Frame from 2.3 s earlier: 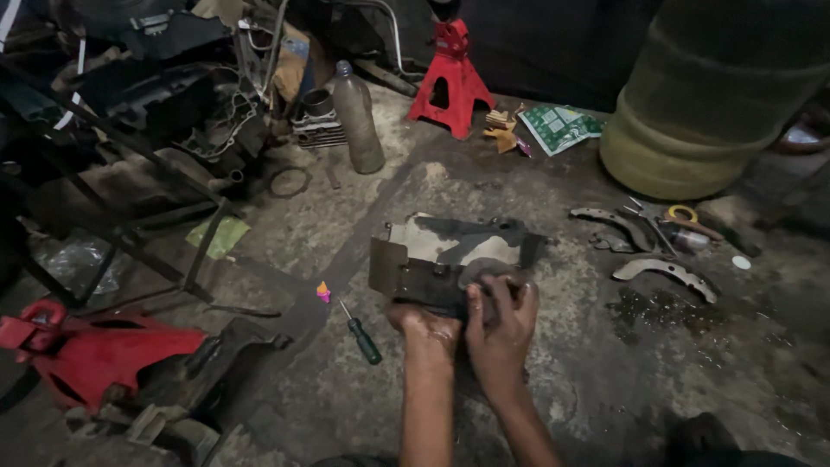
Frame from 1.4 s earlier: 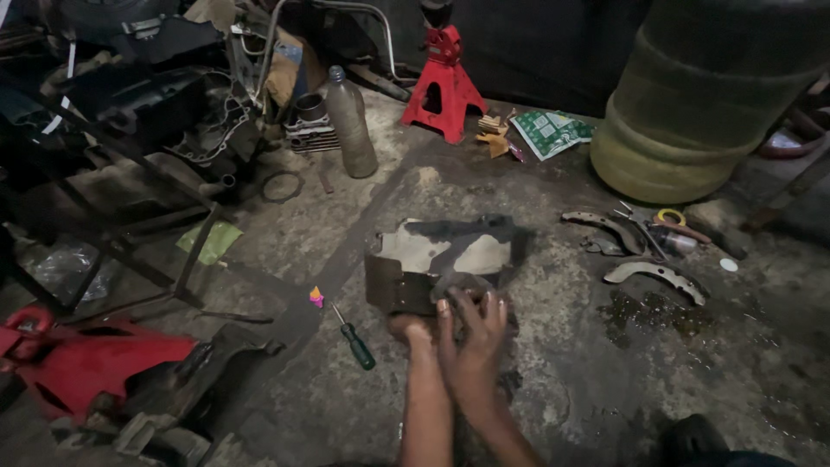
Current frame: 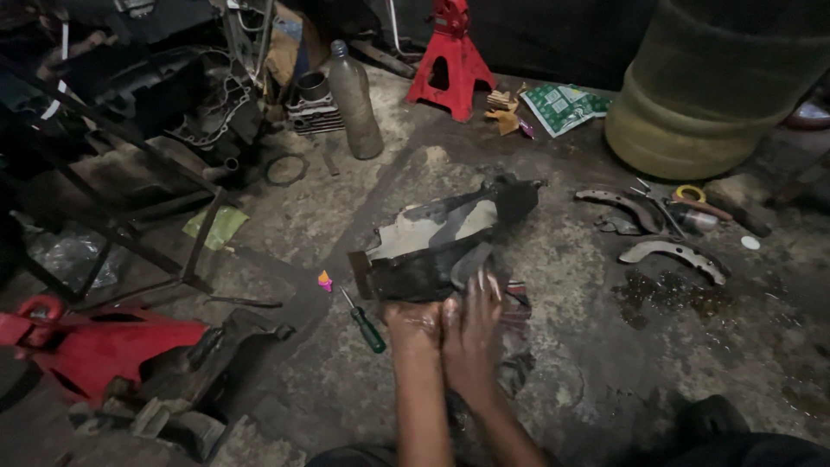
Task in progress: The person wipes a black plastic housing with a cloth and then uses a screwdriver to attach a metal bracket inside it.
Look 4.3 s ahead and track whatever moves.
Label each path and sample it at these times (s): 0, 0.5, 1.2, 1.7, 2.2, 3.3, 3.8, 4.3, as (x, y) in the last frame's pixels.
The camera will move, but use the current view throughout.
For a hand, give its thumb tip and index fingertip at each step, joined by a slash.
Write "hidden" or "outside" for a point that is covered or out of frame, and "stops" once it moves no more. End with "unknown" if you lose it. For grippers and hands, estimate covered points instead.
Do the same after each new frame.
black plastic housing: (444, 244) (450, 248) (433, 266) (393, 256) (378, 263) (386, 271) (391, 271) (395, 269)
grey wiping cloth: (472, 266) (492, 317) (538, 275) (531, 261) (500, 263) (476, 253) (482, 258) (476, 276)
left hand: (404, 271)/(411, 247) (418, 268)/(416, 246) (374, 306)/(352, 278) (271, 253)/(295, 231) (270, 242)/(290, 233) (275, 248)/(310, 233) (282, 239)/(314, 229) (288, 242)/(319, 230)
right hand: (448, 304)/(472, 275) (520, 291)/(511, 300) (551, 238)/(555, 233) (528, 267)/(544, 250) (470, 304)/(485, 270) (457, 281)/(464, 248) (467, 273)/(469, 241) (425, 311)/(439, 273)

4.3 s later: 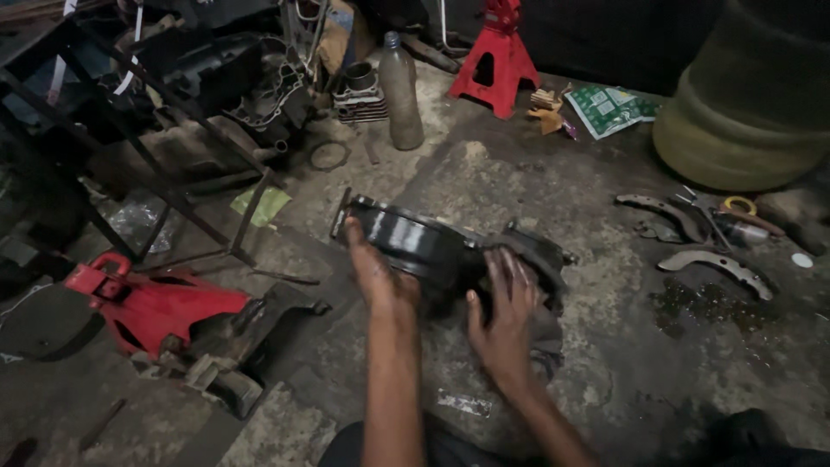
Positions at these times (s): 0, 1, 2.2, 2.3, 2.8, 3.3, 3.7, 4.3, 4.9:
black plastic housing: (444, 256) (449, 246) (466, 217) (474, 217) (468, 204) (469, 217) (465, 210) (479, 204) (487, 209)
grey wiping cloth: (525, 266) (490, 280) (509, 246) (521, 272) (485, 234) (542, 278) (534, 209) (528, 185) (522, 213)
left hand: (347, 221)/(374, 213) (354, 224)/(382, 207) (401, 234)/(474, 215) (399, 230)/(477, 193) (411, 229)/(480, 212) (377, 231)/(471, 187) (414, 233)/(494, 207) (498, 249)/(491, 218) (468, 243)/(508, 214)
right hand: (472, 296)/(488, 261) (485, 295)/(498, 277) (477, 284)/(492, 245) (484, 317)/(508, 278) (461, 253)/(465, 225) (523, 293)/(559, 267) (501, 233)/(524, 195) (487, 212)/(510, 171) (495, 249)/(506, 201)

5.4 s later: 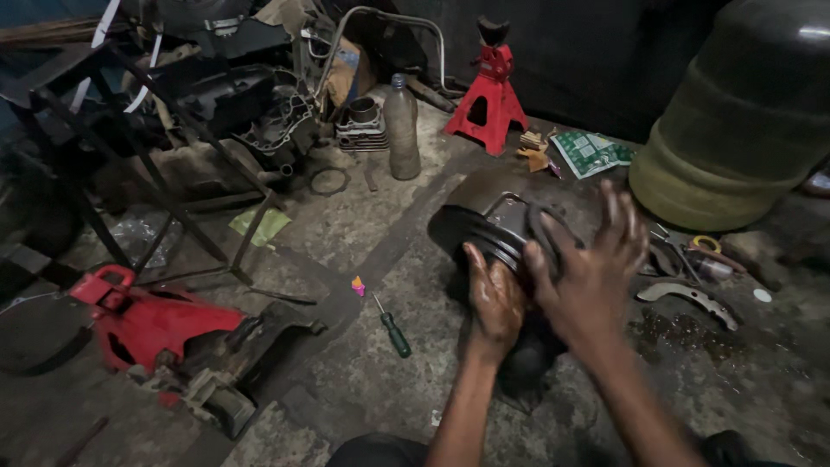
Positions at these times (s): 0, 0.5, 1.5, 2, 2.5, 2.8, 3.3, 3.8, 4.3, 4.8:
black plastic housing: (499, 223) (506, 242) (495, 230) (499, 227) (446, 212) (440, 207) (472, 235) (489, 228) stops
grey wiping cloth: (555, 233) (558, 291) (532, 284) (535, 309) (551, 340) (561, 352) (555, 342) (544, 333) (519, 306) (528, 296)
left hand: (499, 267)/(506, 253) (442, 251)/(498, 226) (425, 245)/(464, 257) (431, 237)/(515, 248) (466, 239)/(490, 259) (554, 262)/(514, 254) (586, 249)/(540, 252) (451, 244)/(508, 233) (449, 260)/(511, 248) (477, 253)/(508, 243)
right hand: (520, 253)/(534, 224) (526, 297)/(564, 262) (516, 303)/(527, 269) (537, 313)/(557, 275) (605, 319)/(597, 323) (616, 335)/(610, 334) (603, 331)/(586, 324) (585, 332)/(598, 315) (488, 335)/(493, 305) (555, 286)/(552, 287)

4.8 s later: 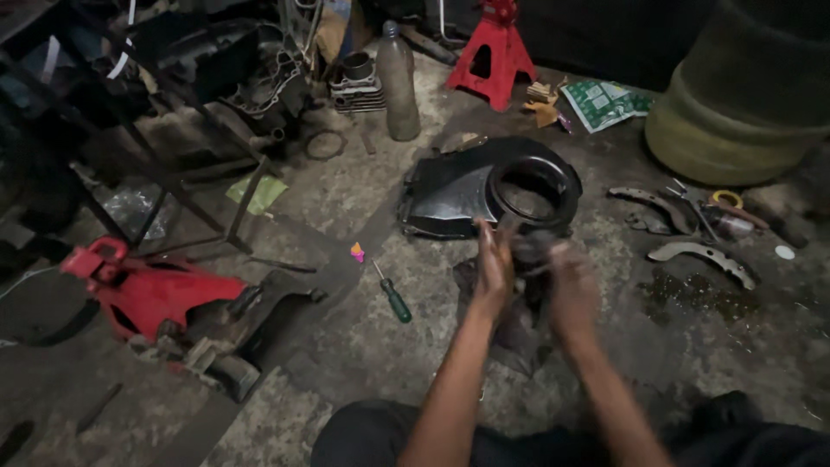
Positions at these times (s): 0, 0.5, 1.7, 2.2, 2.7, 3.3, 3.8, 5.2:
grey wiping cloth: (529, 266) (616, 251) (603, 282) (695, 339) (687, 335) (696, 353) stops
dark patterned cloth: (508, 335) (508, 335) (508, 335) (508, 335) (508, 335) (522, 317) (522, 318) (505, 322)
left hand: (476, 221)/(510, 209) (564, 302)/(561, 273) (591, 273)/(575, 259) (667, 298)/(651, 287) (729, 392)/(729, 363) (489, 286)/(501, 272) (470, 326)/(466, 327) (498, 390)/(516, 374)
right hand: (560, 253)/(556, 254) (712, 179)/(675, 183) (637, 248)/(625, 260) (713, 316)/(709, 299) (722, 283)/(734, 272) (534, 314)/(536, 295) (560, 358)/(556, 346) (561, 311)/(563, 292)

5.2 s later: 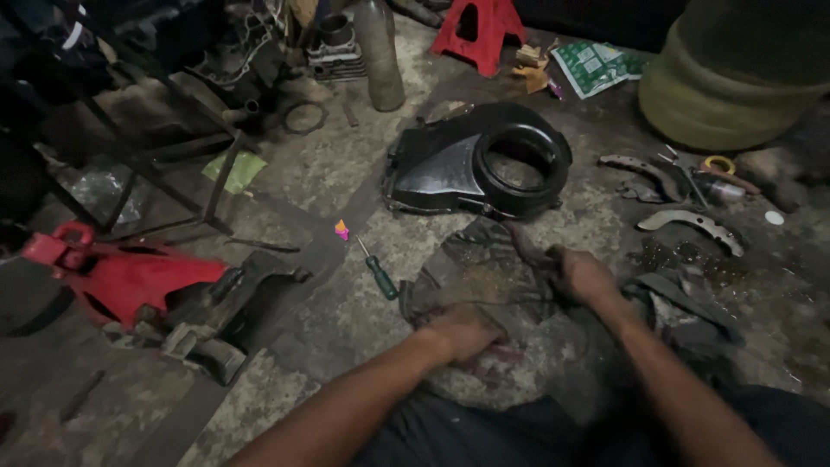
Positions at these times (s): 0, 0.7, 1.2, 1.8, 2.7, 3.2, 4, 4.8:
dark patterned cloth: (490, 285) (496, 286) (499, 275) (515, 291) (518, 325) (524, 425) stops
left hand: (484, 353)/(503, 337) (426, 284)/(420, 279) (401, 252)/(402, 245) (435, 329)/(441, 320) (449, 327)/(439, 313) outside outside outside
right hand: (550, 273)/(553, 254) (545, 236)/(553, 230) (568, 227)/(577, 227) (514, 338)/(512, 330) (574, 433)/(568, 418) (545, 315)/(547, 295) (506, 320)/(509, 305) (516, 313)/(515, 308)

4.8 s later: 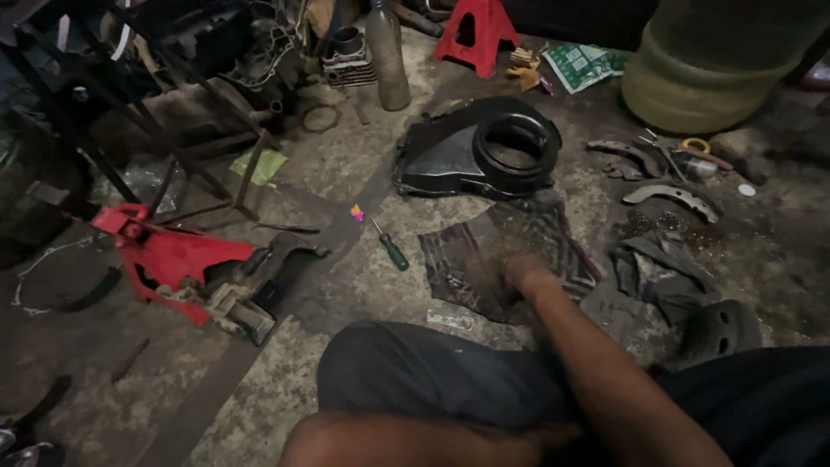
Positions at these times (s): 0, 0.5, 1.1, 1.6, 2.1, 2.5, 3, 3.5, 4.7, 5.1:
dusty angular bracket cover: (249, 288) (249, 288) (249, 288) (249, 288) (276, 278) (299, 253) (475, 223) (477, 230) (483, 227) (493, 197)
left hand: (466, 449)/(466, 434) (459, 445)/(462, 427) (462, 443)/(466, 426) (461, 439)/(468, 423) (459, 424)/(467, 407) (461, 381)/(469, 365) (465, 338)/(470, 323) (503, 378)/(530, 364) (433, 200)/(418, 182) (439, 176)/(425, 176)
right hand: (509, 277)/(509, 273) (509, 283)/(510, 276) (500, 286)/(502, 279) (482, 259)/(486, 259) (321, 254)/(301, 247) (333, 247)/(323, 236) (509, 258)/(499, 227) (517, 248)/(502, 231) (466, 325)/(445, 305) (487, 285)/(472, 279)

